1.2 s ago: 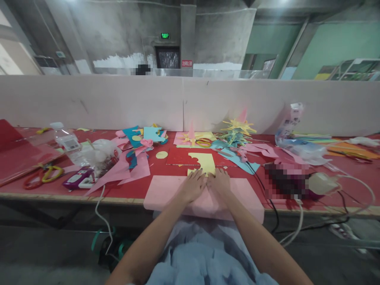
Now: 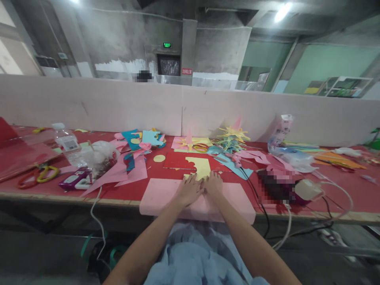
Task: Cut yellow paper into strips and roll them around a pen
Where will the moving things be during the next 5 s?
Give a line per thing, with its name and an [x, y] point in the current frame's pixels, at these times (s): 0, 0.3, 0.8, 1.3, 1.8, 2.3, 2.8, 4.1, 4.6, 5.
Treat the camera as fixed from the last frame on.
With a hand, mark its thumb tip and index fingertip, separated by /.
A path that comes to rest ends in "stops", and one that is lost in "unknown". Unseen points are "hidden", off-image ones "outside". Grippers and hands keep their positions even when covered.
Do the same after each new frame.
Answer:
yellow paper sheet with cut-outs: [201, 168] [201, 168] [201, 168] [201, 168] [201, 168] [201, 168] [202, 169] [200, 169] [188, 154] [179, 157]
right hand: [209, 177]/[210, 175] [209, 177]/[210, 175] [209, 177]/[209, 175] [207, 177]/[210, 173] [210, 178]/[211, 172] [209, 181]/[210, 174] [208, 181]/[208, 174] [207, 179]/[210, 171] [200, 176]/[201, 185] [205, 168]/[201, 176]

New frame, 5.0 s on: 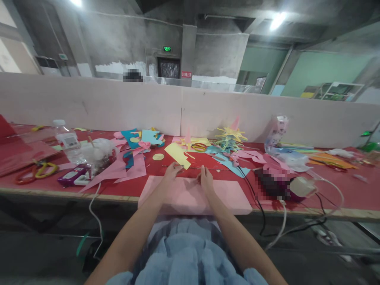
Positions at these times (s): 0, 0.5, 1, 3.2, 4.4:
yellow paper sheet with cut-outs: [178, 155] [182, 166] [184, 163] [192, 162] [190, 170]
left hand: [184, 165]/[180, 166] [192, 176]/[190, 171] [191, 171]/[188, 171] [180, 162]/[179, 165] [191, 175]/[191, 177]
right hand: [203, 165]/[199, 173] [192, 173]/[192, 179] [193, 171]/[194, 178] [205, 165]/[203, 173] [193, 175]/[194, 177]

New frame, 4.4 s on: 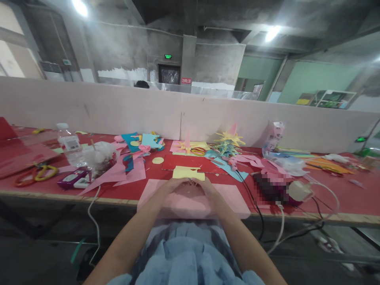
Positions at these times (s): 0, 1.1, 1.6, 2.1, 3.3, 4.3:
yellow paper sheet with cut-outs: [189, 173] [189, 173] [191, 172] [192, 171] [190, 168] [183, 169]
left hand: [190, 179]/[190, 181] [190, 178]/[190, 179] [188, 174]/[186, 176] [184, 168]/[180, 179] [181, 166]/[179, 176] [192, 179]/[193, 176]
right hand: [192, 179]/[193, 181] [193, 178]/[192, 176] [194, 177]/[196, 179] [196, 175]/[197, 180] [205, 168]/[199, 178] [194, 180]/[190, 172]

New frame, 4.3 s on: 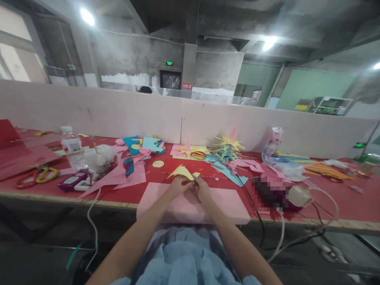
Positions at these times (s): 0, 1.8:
yellow paper sheet with cut-outs: [183, 173] [196, 175]
left hand: [192, 183]/[193, 179] [190, 179]/[188, 187]
right hand: [194, 184]/[190, 176] [197, 177]/[197, 183]

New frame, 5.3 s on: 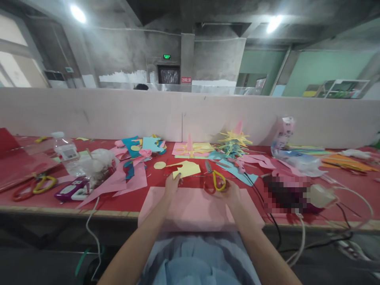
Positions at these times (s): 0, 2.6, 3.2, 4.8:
yellow paper sheet with cut-outs: [187, 169] [204, 181] [201, 183] [201, 184]
scissors with yellow and red handles: [214, 177] [228, 184] stops
left hand: [180, 173]/[181, 177] [190, 180]/[191, 185] [193, 185]/[193, 174] [191, 181]/[189, 182]
right hand: [222, 178]/[221, 183] [218, 194]/[214, 188] [216, 193]/[215, 190] [214, 188]/[217, 187]

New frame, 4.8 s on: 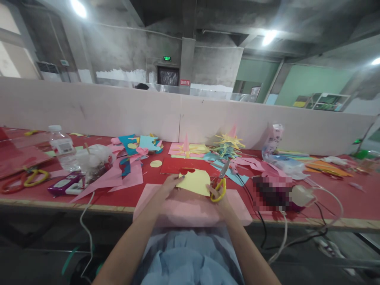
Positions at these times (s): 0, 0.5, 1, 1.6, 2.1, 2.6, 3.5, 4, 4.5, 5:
yellow paper sheet with cut-outs: [195, 182] [194, 182] [195, 177] [202, 164] [195, 155] [191, 145] [187, 141] [195, 148] [193, 147] [191, 144]
scissors with yellow and red handles: [220, 183] [217, 184] [219, 180] [220, 176] [209, 174] [202, 180] [198, 184] stops
left hand: [187, 179]/[184, 180] [185, 176]/[179, 178] [175, 173]/[182, 177] [196, 170]/[196, 167] [187, 160]/[188, 158] [184, 149]/[184, 149] [180, 146]/[179, 146] [187, 151]/[186, 151] stops
right hand: [208, 186]/[210, 186] [206, 187]/[208, 190] [208, 184]/[209, 182] [206, 174]/[211, 179] [205, 173]/[206, 181] [196, 177]/[197, 183] [190, 178]/[194, 190] [195, 177]/[195, 189] stops

